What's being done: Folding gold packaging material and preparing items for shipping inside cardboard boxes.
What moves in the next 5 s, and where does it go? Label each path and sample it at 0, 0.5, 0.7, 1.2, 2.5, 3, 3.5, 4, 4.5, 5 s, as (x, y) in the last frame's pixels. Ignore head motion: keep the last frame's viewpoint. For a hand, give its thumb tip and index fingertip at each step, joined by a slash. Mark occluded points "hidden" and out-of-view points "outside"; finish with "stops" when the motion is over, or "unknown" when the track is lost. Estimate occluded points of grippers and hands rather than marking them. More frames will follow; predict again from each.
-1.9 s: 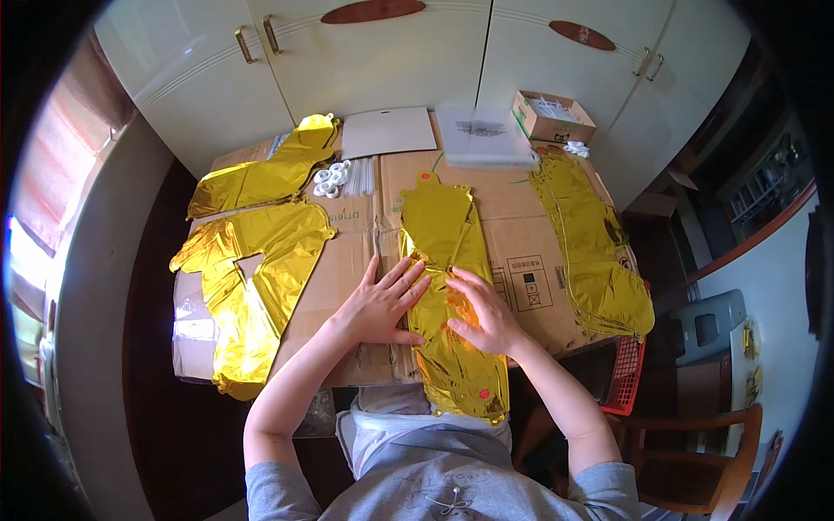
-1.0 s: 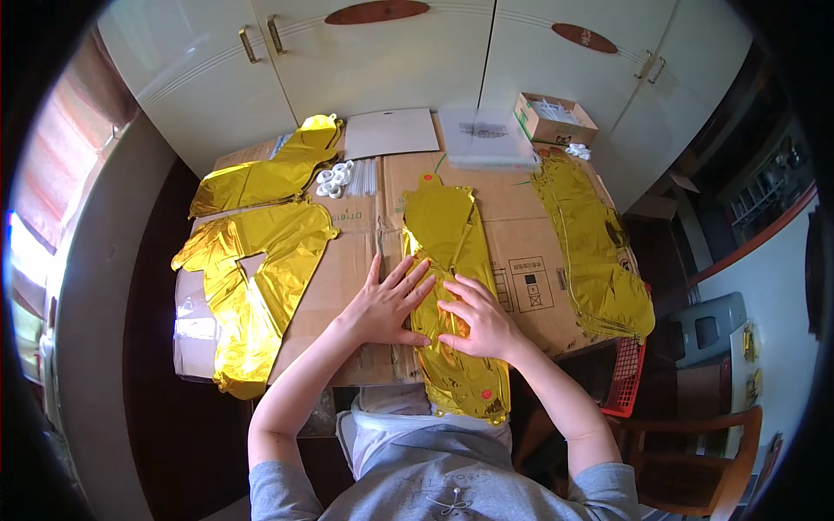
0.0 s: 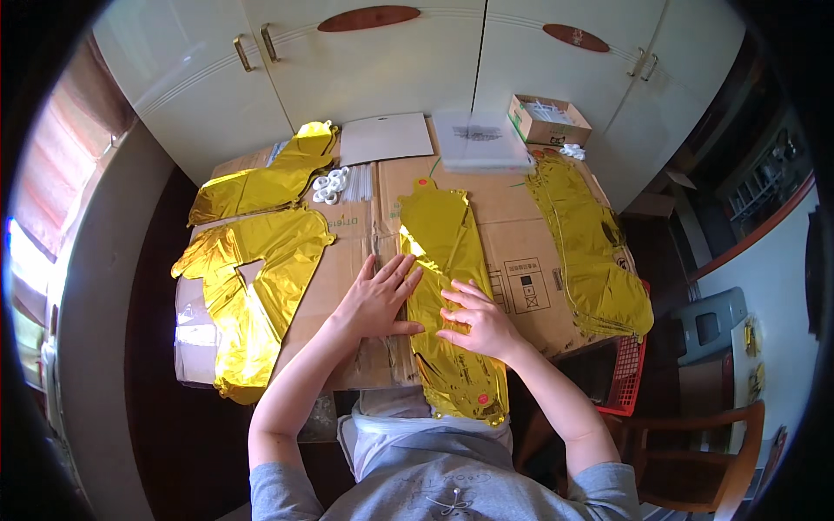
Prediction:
left hand: (423, 329)/(417, 266) (424, 326)/(412, 258) (425, 319)/(410, 255) (415, 300)/(401, 237) (429, 309)/(419, 249) (422, 315)/(409, 240) (419, 309)/(409, 240) (418, 315)/(408, 238) (416, 260)/(396, 214) (396, 237)/(386, 202)
right hand: (441, 335)/(444, 316) (439, 336)/(444, 313) (438, 335)/(443, 311) (439, 333)/(444, 311) (447, 324)/(441, 305) (446, 325)/(438, 306) (430, 351)/(411, 336) (431, 369)/(409, 362) stops

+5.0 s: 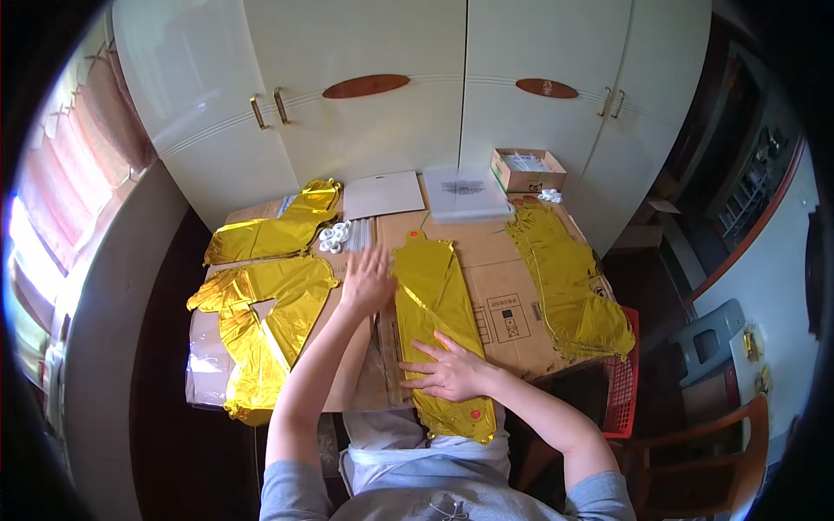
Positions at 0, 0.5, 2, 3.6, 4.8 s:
long gold foil balloon: (438, 331) (437, 329) (449, 322) (454, 358) (454, 358)
printed FALL card with white back: (383, 194) (383, 194) (383, 194) (427, 175) (443, 299)
left hand: (395, 283)/(385, 252) (411, 343)/(403, 296) (431, 334)/(419, 285) (412, 203)/(411, 199) (432, 334)/(443, 307)
right hand: (425, 393)/(403, 386) (424, 397)/(401, 377) (467, 322)/(463, 306) (478, 246)/(474, 241) (473, 310)/(481, 284)

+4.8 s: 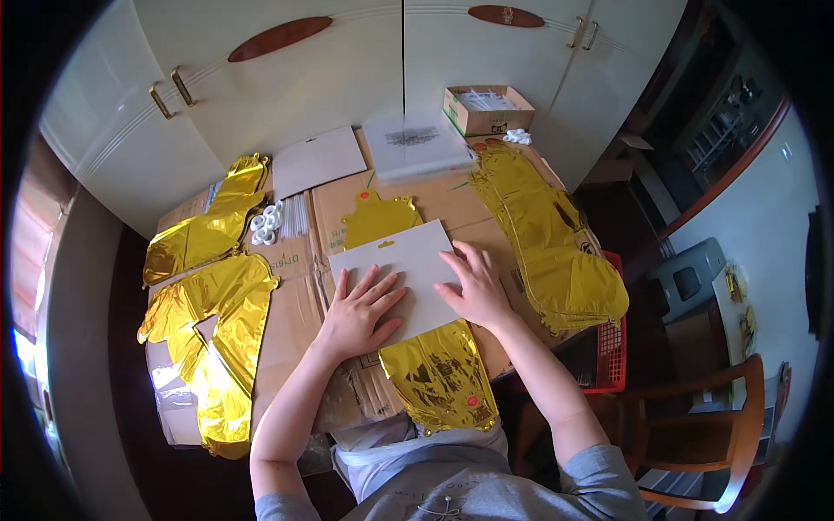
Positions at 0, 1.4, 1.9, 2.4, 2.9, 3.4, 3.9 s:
long gold foil balloon: (427, 349) (427, 349) (427, 349) (427, 349) (427, 349) (420, 326) (404, 273)
printed FALL card with white back: (401, 283) (401, 283) (400, 283) (399, 283) (404, 283) (406, 279) (362, 299)
left hand: (396, 323)/(403, 289) (400, 320)/(411, 298) (403, 329)/(411, 300) (380, 338)/(427, 313) (376, 336)/(432, 314) (380, 330)/(425, 304) (380, 326)/(400, 292)
right hand: (440, 286)/(445, 253) (431, 314)/(433, 269) (434, 326)/(432, 270) (435, 326)/(432, 269) (507, 382)/(473, 356) (460, 318)/(461, 309) (423, 265)/(433, 258)

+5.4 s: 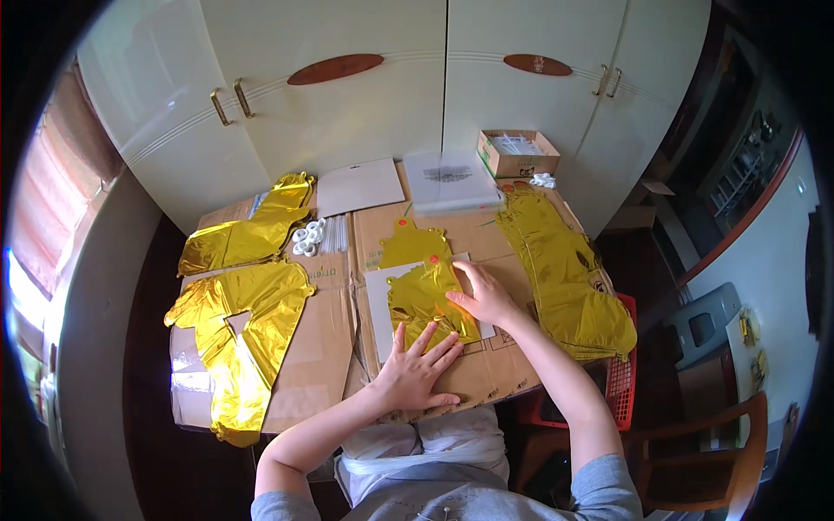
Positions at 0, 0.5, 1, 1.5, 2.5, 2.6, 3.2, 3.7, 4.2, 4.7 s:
long gold foil balloon: (426, 294) (425, 296) (425, 328) (425, 328) (427, 327) (426, 326) hidden hidden (421, 308) (425, 313)
printed FALL card with white back: (383, 310) (383, 310) (383, 310) (383, 310) (414, 330) (414, 329) (434, 297) (518, 221) (484, 358) (439, 401)
left hand: (459, 399)/(460, 342) (461, 401)/(460, 346) (466, 433)/(465, 379) stops
right hand: (449, 291)/(457, 263) (450, 289)/(457, 256) (455, 343)/(460, 298) (465, 362)/(465, 295) (455, 288)/(465, 283) (458, 285)/(465, 283) (478, 267)/(479, 268) (582, 227)/(580, 227) (560, 354)/(561, 354) (492, 440)/(494, 437)

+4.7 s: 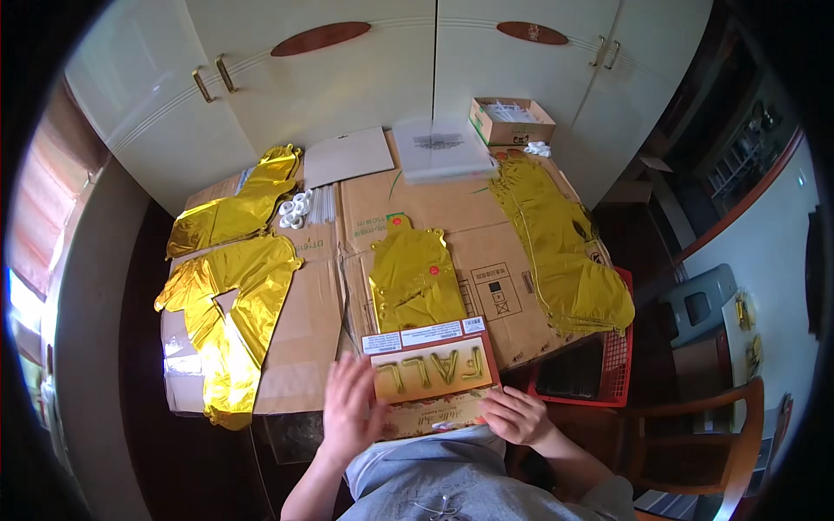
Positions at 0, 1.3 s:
long gold foil balloon: (414, 284) (407, 263)
printed FALL card with white back: (431, 375) (426, 336)
left hand: (383, 400)/(375, 366) (460, 381)/(451, 332)
right hand: (487, 417)/(489, 413) (432, 252)/(441, 224)

